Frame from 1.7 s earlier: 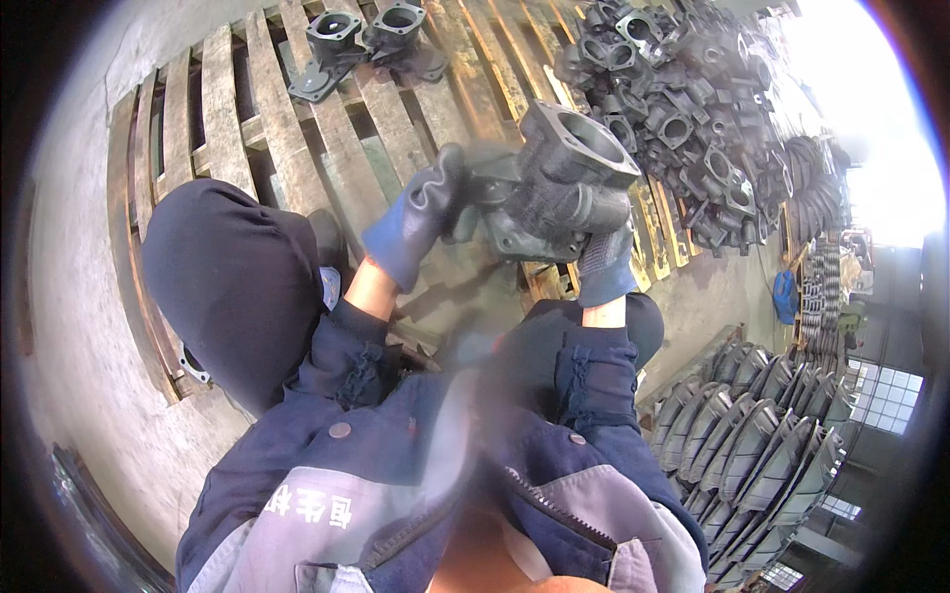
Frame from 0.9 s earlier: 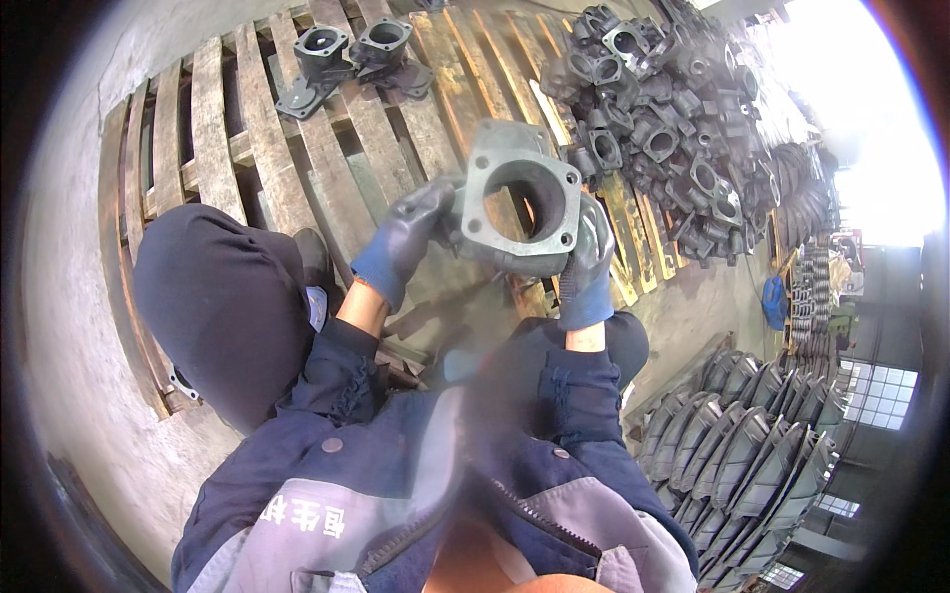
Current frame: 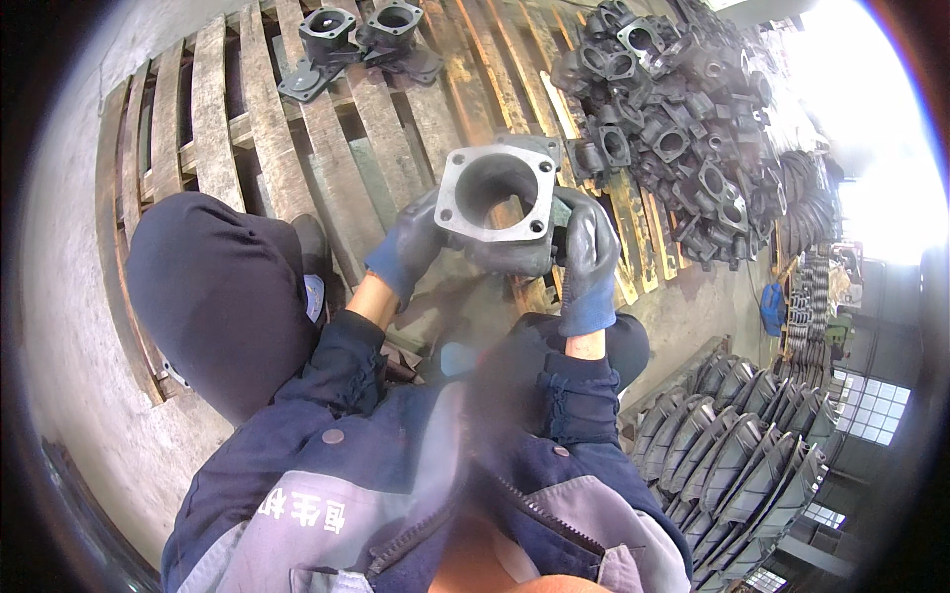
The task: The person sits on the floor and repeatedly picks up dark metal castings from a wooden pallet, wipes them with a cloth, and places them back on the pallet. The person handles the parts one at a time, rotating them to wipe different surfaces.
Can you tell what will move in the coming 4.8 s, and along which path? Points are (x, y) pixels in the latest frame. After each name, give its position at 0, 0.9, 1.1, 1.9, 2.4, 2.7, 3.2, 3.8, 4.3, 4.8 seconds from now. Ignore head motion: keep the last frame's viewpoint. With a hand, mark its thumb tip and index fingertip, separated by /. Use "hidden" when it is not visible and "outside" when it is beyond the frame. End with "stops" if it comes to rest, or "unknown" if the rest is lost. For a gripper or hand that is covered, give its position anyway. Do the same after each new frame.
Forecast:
dark metal flanged casting: (505, 205) (508, 191) (489, 186) (428, 215) (471, 189) (463, 227) (436, 251) (440, 240) (410, 204) (410, 123)
left hand: (448, 221)/(464, 195) (398, 166)/(452, 183) (396, 162)/(446, 186) (448, 208)/(452, 185) (397, 167)/(423, 196) (405, 170)/(413, 199) (397, 191)/(405, 205) (456, 261)/(452, 249) (428, 209)/(406, 209) (355, 170)/(356, 171)
right hand: (580, 212)/(561, 194) (553, 238)/(569, 202) (552, 221)/(551, 199) (440, 277)/(485, 195) (530, 208)/(518, 198) (523, 213)/(510, 210) (473, 234)/(480, 246) (476, 248)/(470, 259) (445, 196)/(439, 196) (425, 90)/(427, 92)

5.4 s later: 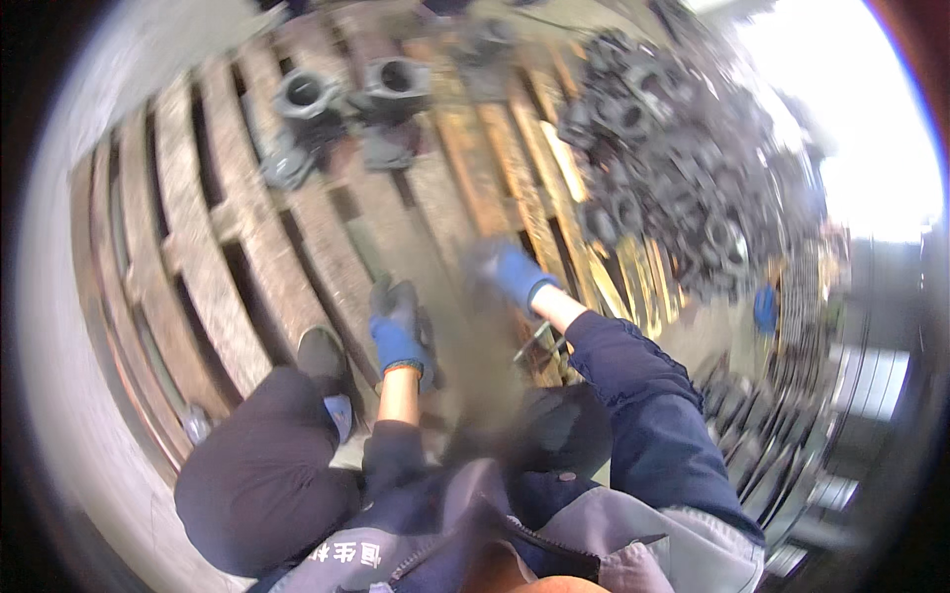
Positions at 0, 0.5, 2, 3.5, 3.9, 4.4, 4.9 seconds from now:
dark metal flanged casting: (392, 107) (392, 107) (392, 107) (392, 107) (392, 107) (392, 107) (538, 307)
dark metal flanged casting: hidden hidden (682, 256) (406, 290) (389, 292) (450, 294) (560, 358)
left hand: (407, 287)/(390, 276) (493, 289)/(492, 277) (461, 367)/(459, 346) (355, 306)/(359, 279) (351, 300)/(351, 283) (403, 270)/(416, 264) (497, 357)/(485, 343)
right hand: (459, 265)/(459, 264) (554, 280)/(549, 283) (655, 252)/(661, 260) (455, 302)/(459, 307) (440, 310)/(435, 315) (513, 301)/(494, 304) (621, 347)/(608, 333)

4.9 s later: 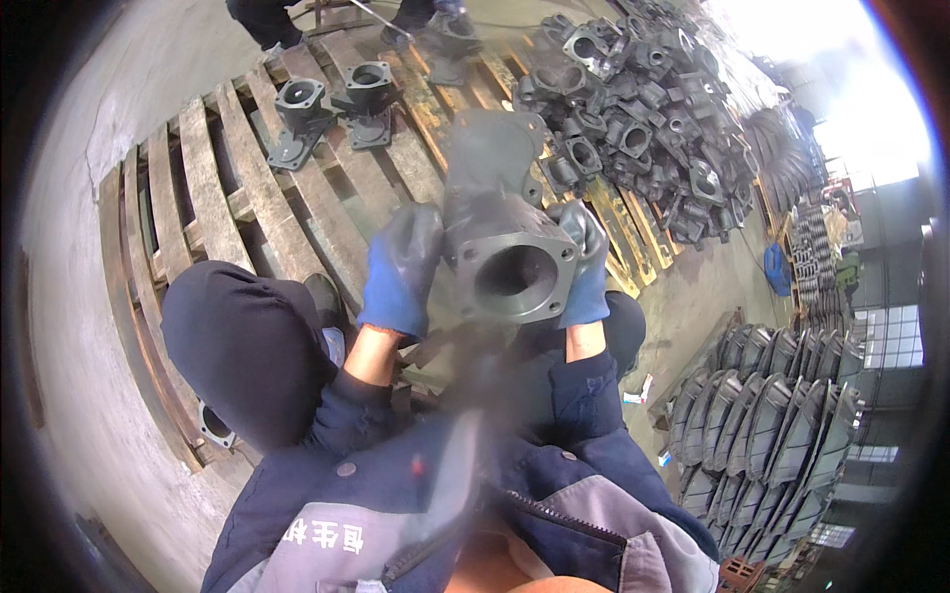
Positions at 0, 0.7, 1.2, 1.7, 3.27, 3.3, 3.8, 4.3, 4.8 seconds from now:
dark metal flanged casting: (502, 230) (484, 247) (482, 246) (498, 239) (501, 239) (499, 239) (493, 247) (515, 240) (496, 236)
dark metal flanged casting: (502, 230) (480, 245) (478, 245) (494, 237) (495, 239) (492, 239) (487, 244) (505, 237) (488, 234)
left hand: (437, 220)/(433, 224) (439, 220)/(443, 239) (429, 219)/(436, 242) (432, 216)/(442, 236) (432, 228)/(445, 236) (431, 228)/(444, 235) (436, 238)/(447, 244) (430, 224)/(455, 236) (405, 216)/(439, 235)
right hand: (560, 217)/(550, 214) (533, 243)/(547, 227) (538, 227)/(536, 242) (559, 225)/(551, 222) (560, 215)/(544, 220) (558, 215)/(543, 223) (551, 218)/(539, 236) (561, 219)/(553, 217) (561, 213)/(541, 221)

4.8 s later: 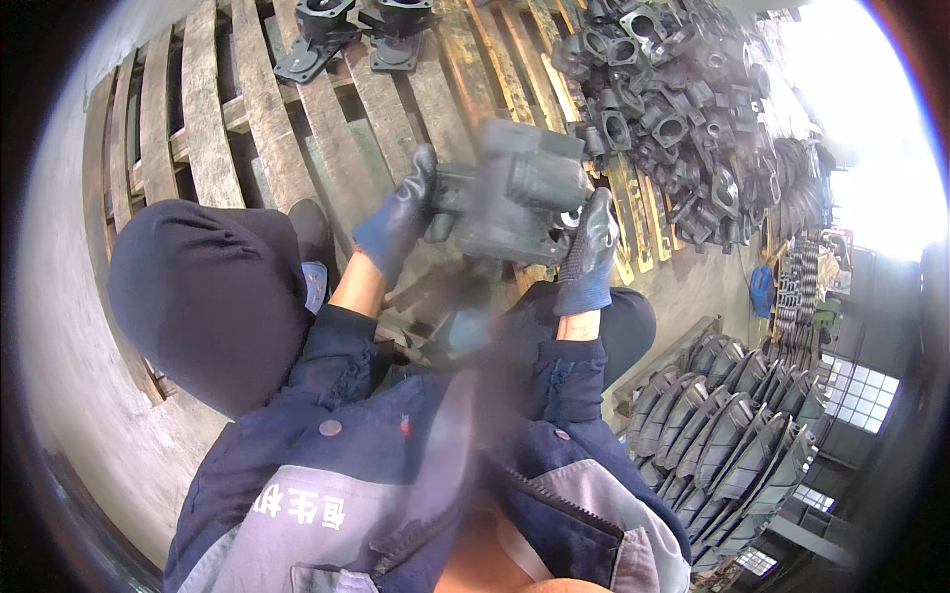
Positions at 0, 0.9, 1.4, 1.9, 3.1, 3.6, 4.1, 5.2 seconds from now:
dark metal flanged casting: (512, 193) (425, 219) (463, 176) (445, 225) (419, 203) (437, 217) (432, 217) hidden
dark metal flanged casting: (512, 193) (425, 219) (463, 176) (445, 225) (419, 203) (437, 217) stops
steel hammer: hidden (539, 222) (539, 222) (539, 222) (539, 222) (539, 222) (539, 222) (522, 197)
left hand: (425, 154)/(454, 180) (383, 172)/(427, 169) (393, 146)/(430, 151) (395, 162)/(405, 198) (409, 205)/(409, 185) (416, 232)/(419, 209) (411, 232)/(412, 210) (408, 226)/(412, 206)
right hand: (597, 191)/(571, 191) (439, 282)/(485, 194) (507, 216)/(516, 188) (491, 209)/(487, 223) (453, 218)/(447, 211) (453, 205)/(458, 208) (447, 205)/(451, 208) (518, 204)/(502, 207)

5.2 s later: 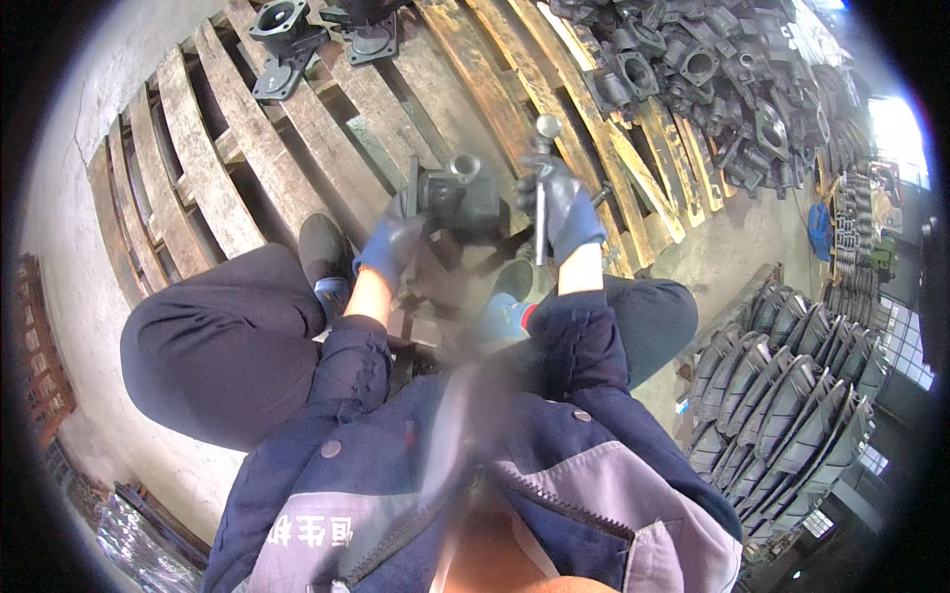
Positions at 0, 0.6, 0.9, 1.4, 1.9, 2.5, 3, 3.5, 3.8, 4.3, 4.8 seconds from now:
dark metal flanged casting: (457, 200) (459, 197) (460, 196) (457, 198) (452, 201) (452, 199) (458, 195) (461, 200) (456, 189) (335, 62) (333, 60)
steel hammer: (543, 166) (498, 195) (500, 188) (500, 183) (496, 191) (491, 132) (581, 139) (549, 182) (579, 190) stops
left hand: (425, 219)/(426, 196) (433, 208)/(433, 206) (435, 211)/(438, 205) (433, 213)/(434, 197) (430, 214)/(429, 195) (434, 217)/(429, 196) (435, 215)/(434, 192) (436, 214)/(432, 196) (436, 211)/(436, 209) (382, 189)/(382, 183) (434, 186)/(420, 175)
right hand: (539, 175)/(523, 181) (502, 198)/(493, 223) (499, 192)/(490, 217) (501, 198)/(499, 221) (501, 198)/(496, 211) (469, 111)/(463, 108) (556, 125)/(564, 119) (551, 161)/(554, 174) (470, 162)/(466, 169) (327, 91)/(327, 81) (495, 71)/(496, 75)

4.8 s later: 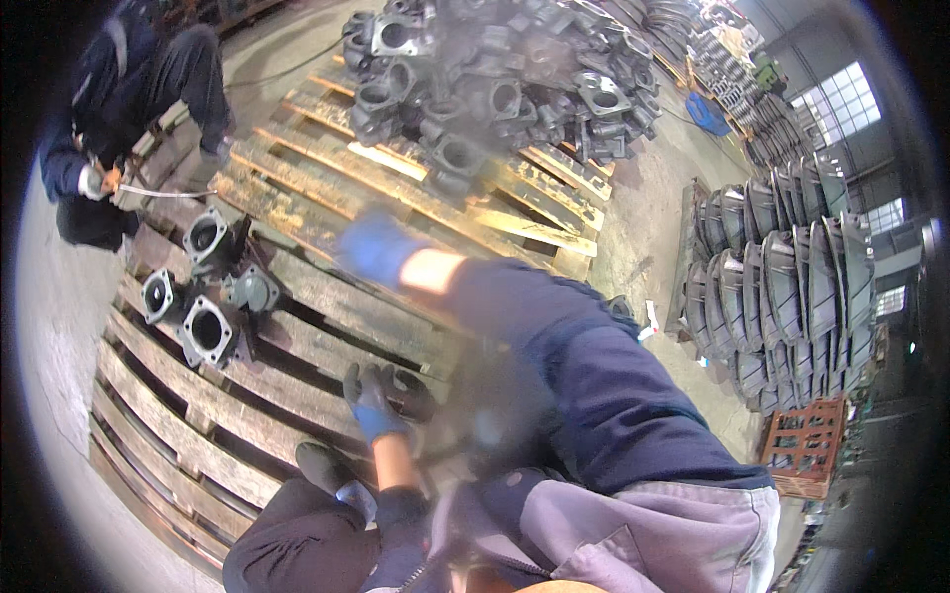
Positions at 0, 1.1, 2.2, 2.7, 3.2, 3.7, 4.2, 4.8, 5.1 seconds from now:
dark metal casting with two-hole face: (601, 96) (599, 97) (485, 203) stops
dark metal flanged casting: (606, 141) (606, 141) (606, 141) (603, 156) (592, 170) (539, 213) stops
dark metal casting with bright square flange: hidden hidden (608, 71) (608, 71) (608, 71) (608, 71) (607, 67) (575, 116) (584, 175)
left hand: (369, 371)/(354, 365) (450, 200)/(443, 183) (426, 186)/(412, 172) (465, 185)/(446, 161) (469, 186)/(458, 175) (465, 182)/(457, 172) (466, 185)/(458, 177) (461, 180)/(457, 170) (463, 177)/(458, 164)
right hand: (347, 252)/(352, 251) (591, 112)/(590, 114) (457, 220)/(462, 218) (594, 141)/(612, 140) (598, 174)/(598, 175) (529, 255)/(529, 253) (615, 61)/(621, 53) (587, 118)/(594, 119) (592, 188)/(600, 196)

